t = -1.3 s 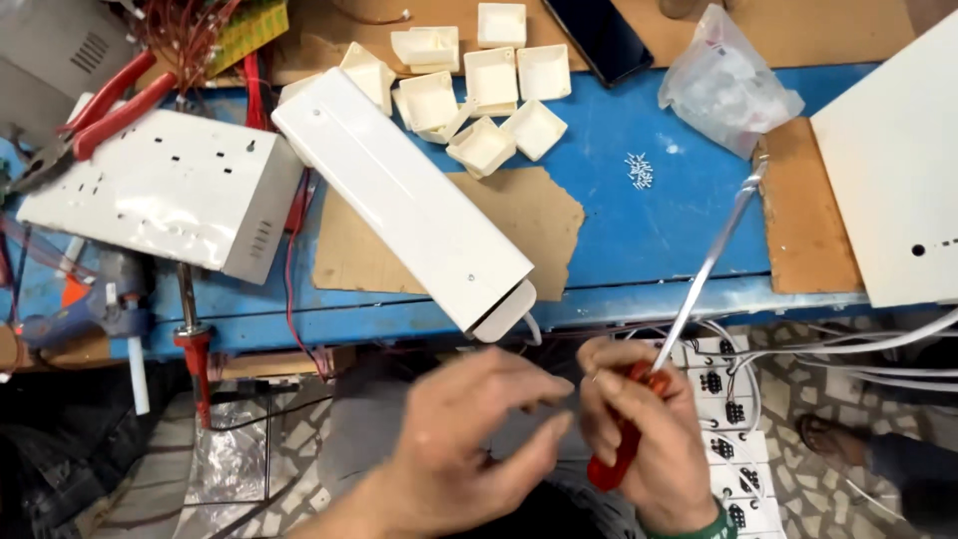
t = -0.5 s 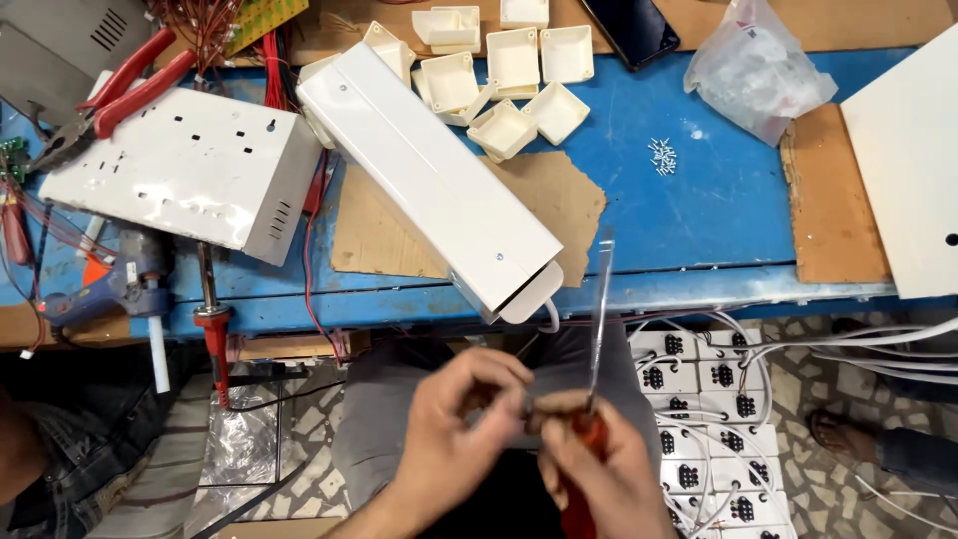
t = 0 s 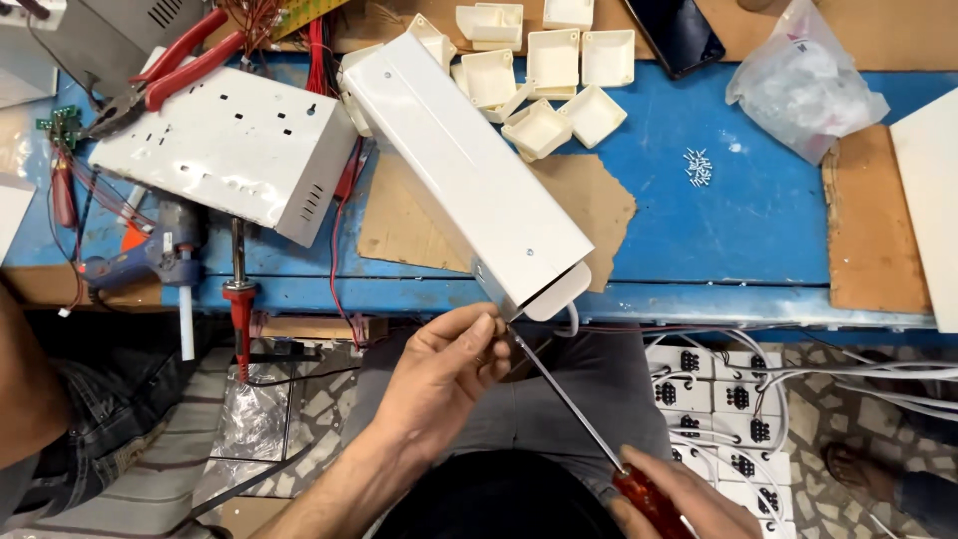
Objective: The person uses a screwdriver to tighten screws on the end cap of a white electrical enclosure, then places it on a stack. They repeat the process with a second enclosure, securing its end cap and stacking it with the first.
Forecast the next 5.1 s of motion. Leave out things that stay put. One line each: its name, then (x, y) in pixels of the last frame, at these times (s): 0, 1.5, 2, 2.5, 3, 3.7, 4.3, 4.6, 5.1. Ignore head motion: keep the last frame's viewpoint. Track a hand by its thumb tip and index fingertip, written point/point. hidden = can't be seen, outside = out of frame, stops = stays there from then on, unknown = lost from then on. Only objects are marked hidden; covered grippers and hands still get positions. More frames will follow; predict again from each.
red-handled screwdriver: (606, 454) (629, 437) (631, 438) (626, 429) (635, 412) (639, 405) (639, 403) (632, 412) (633, 415)
white electrical enclosure with end cap and cord: (467, 172) (476, 170) (464, 167) (456, 164) (437, 162) (440, 167) (442, 167) (448, 168) (453, 166)
left hand: (482, 324)/(498, 312) (522, 305)/(552, 310) (521, 305)/(549, 308) (519, 305)/(548, 304) (525, 301)/(542, 300) (527, 300)/(538, 303) (527, 299)/(535, 301) (527, 301)/(535, 302) (516, 414)/(536, 365)
right hand: (615, 490)/(627, 439) (658, 485)/(661, 457) (655, 486)/(660, 457) (648, 471)/(654, 449) (655, 454)/(660, 418) (664, 444)/(662, 414) (666, 442)/(658, 414) (654, 448)/(655, 426) (662, 448)/(660, 435)

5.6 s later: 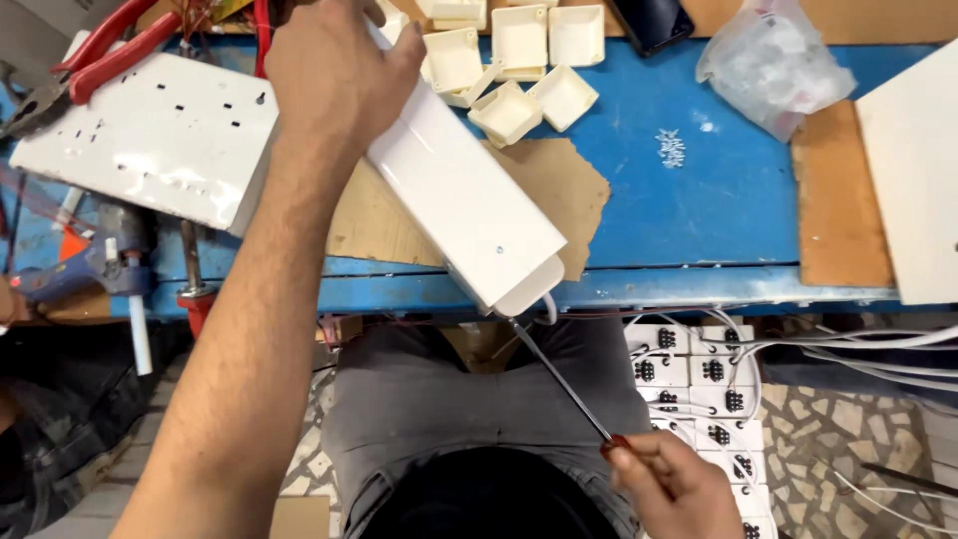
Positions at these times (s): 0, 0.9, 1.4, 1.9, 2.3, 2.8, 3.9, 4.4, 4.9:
red-handled screwdriver: (596, 425) (593, 427) (590, 433) (585, 440) (588, 436) (592, 428) (592, 433) (590, 427) (578, 434)
left hand: (412, 33)/(372, 16) (404, 36)/(367, 32) (405, 42)/(372, 36) (405, 42)/(371, 36) (406, 44)/(371, 31) (402, 46)/(371, 28) (408, 41)/(374, 25) (399, 45)/(369, 25) (401, 40)/(366, 23)
right hand: (619, 458)/(619, 451) (624, 445)/(629, 448) (629, 458)/(621, 482) (619, 456)/(603, 479) (623, 457)/(607, 474) (614, 470)/(616, 458) (613, 481)/(616, 469) (622, 455)/(616, 459) (617, 454)/(602, 468)

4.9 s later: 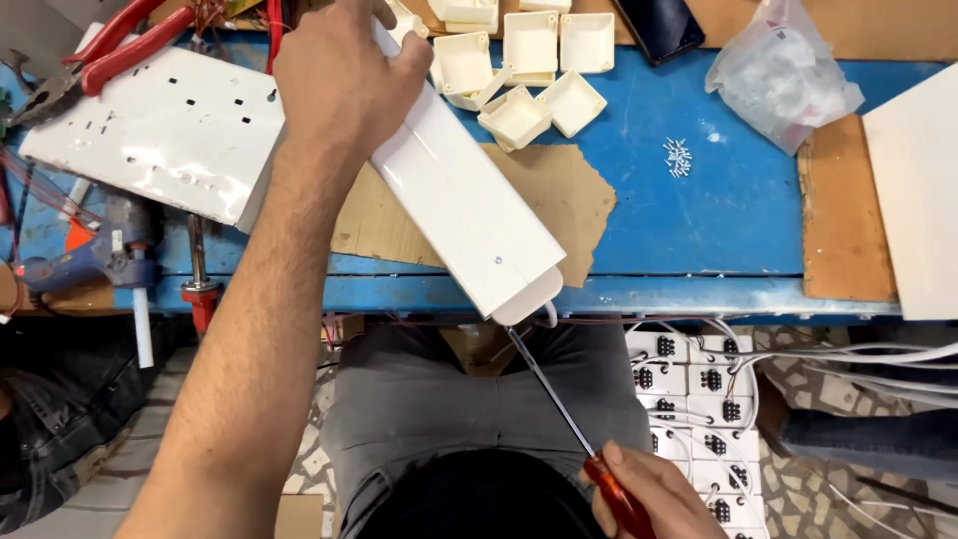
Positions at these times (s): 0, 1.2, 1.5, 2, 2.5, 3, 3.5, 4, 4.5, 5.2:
red-handled screwdriver: (581, 439) (589, 429) (649, 419) (655, 418) (657, 412) (652, 408) (656, 406) (658, 411) (655, 407) (674, 396)
right hand: (619, 459)/(603, 473) (612, 461)/(606, 458) (670, 475)/(675, 447) (689, 472)/(700, 437) (693, 465)/(693, 442) (687, 447)/(677, 463) (687, 443)/(683, 451) (697, 460)/(679, 447) (682, 452)/(683, 429) (706, 426)/(711, 417)

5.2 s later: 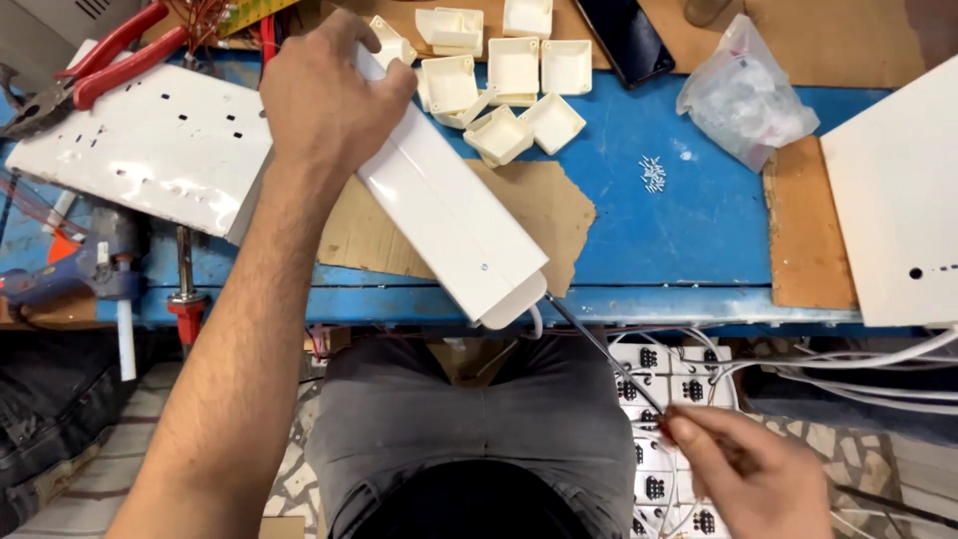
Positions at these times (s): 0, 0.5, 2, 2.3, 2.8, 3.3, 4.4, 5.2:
red-handled screwdriver: (651, 401) (633, 414) (635, 412) (640, 403) stops
right hand: (682, 429)/(686, 421) (666, 443)/(660, 456) (670, 438)/(663, 428) (661, 450)/(665, 424) (654, 459)/(660, 434) (663, 442)/(654, 437) (670, 439)/(672, 434) (653, 436)/(684, 414)

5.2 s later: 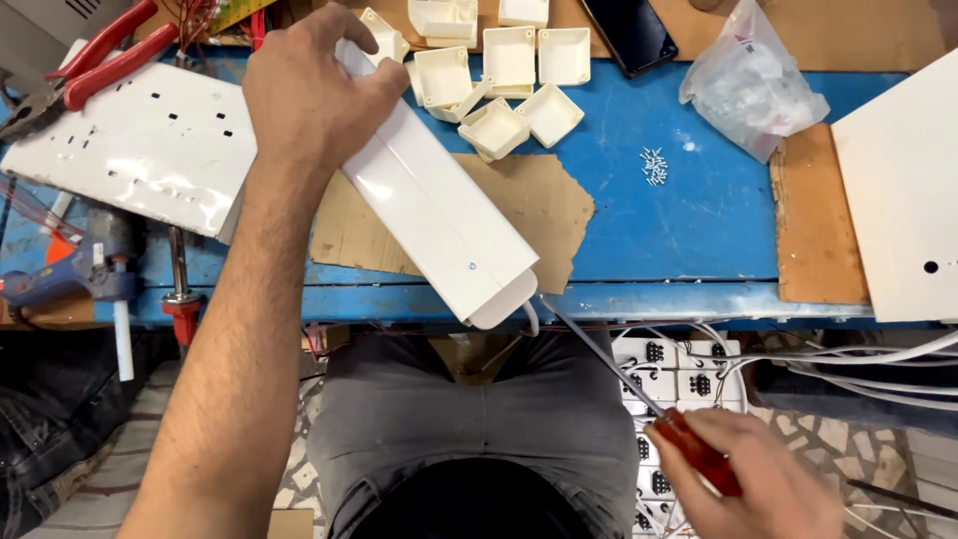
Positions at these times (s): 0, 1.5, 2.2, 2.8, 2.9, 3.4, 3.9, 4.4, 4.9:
red-handled screwdriver: (645, 398) (591, 429) (575, 417) (578, 420) (576, 423) (576, 415) (631, 299) (594, 204) (594, 204)
white electrical enclosure with end cap and cord: (406, 186) (411, 170) (412, 169) (414, 176) (415, 179) (414, 172) (413, 173) (374, 223) (357, 239)
left hand: (386, 73)/(363, 40) (388, 64)/(367, 37) (392, 58)/(359, 43) (387, 62)/(348, 42) (388, 62)/(350, 43) (393, 60)/(362, 41) (383, 54)/(358, 23) (297, 89)/(279, 59) (305, 177)/(207, 151)
right hand: (659, 435)/(691, 413) (617, 473)/(623, 436) (590, 456)/(616, 424) (606, 454)/(597, 434) (609, 453)/(595, 439) (612, 441)/(593, 436) (636, 335)/(656, 309) (511, 296)/(539, 262) (486, 316)/(496, 283)

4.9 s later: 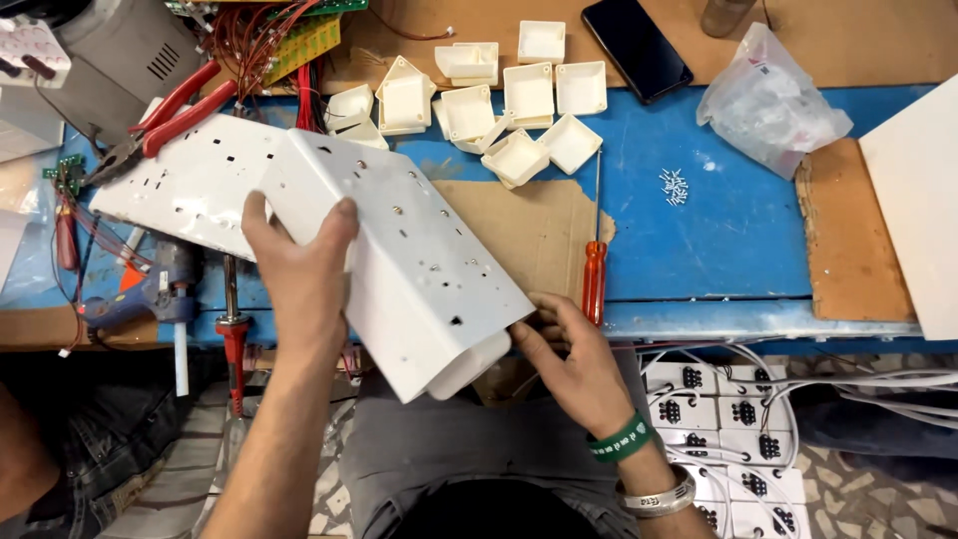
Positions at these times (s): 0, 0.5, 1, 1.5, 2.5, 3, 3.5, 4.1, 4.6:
white electrical enclosure with end cap and cord: (397, 262) (391, 280) (518, 367) (924, 221) (924, 177) (933, 174) stops
clear plastic bag of parts: (771, 105) (771, 105) (771, 105) (771, 105) (771, 105) (762, 73) (697, 99) stops
left hand: (352, 208)/(267, 190) (337, 276)/(328, 238) (434, 385)/(447, 313) (548, 394)/(566, 348) (492, 381)/(511, 357) (485, 400)/(499, 370) (512, 408)/(523, 377) (518, 412)/(525, 379) (798, 393)/(836, 359)
right hand: (519, 330)/(528, 298) (478, 374)/(484, 319) (592, 417)/(564, 351) (893, 262)/outside (936, 181)/outside (706, 143)/(749, 112) (673, 170)/(688, 153) (626, 337)/(627, 331) (688, 516)/(683, 509)

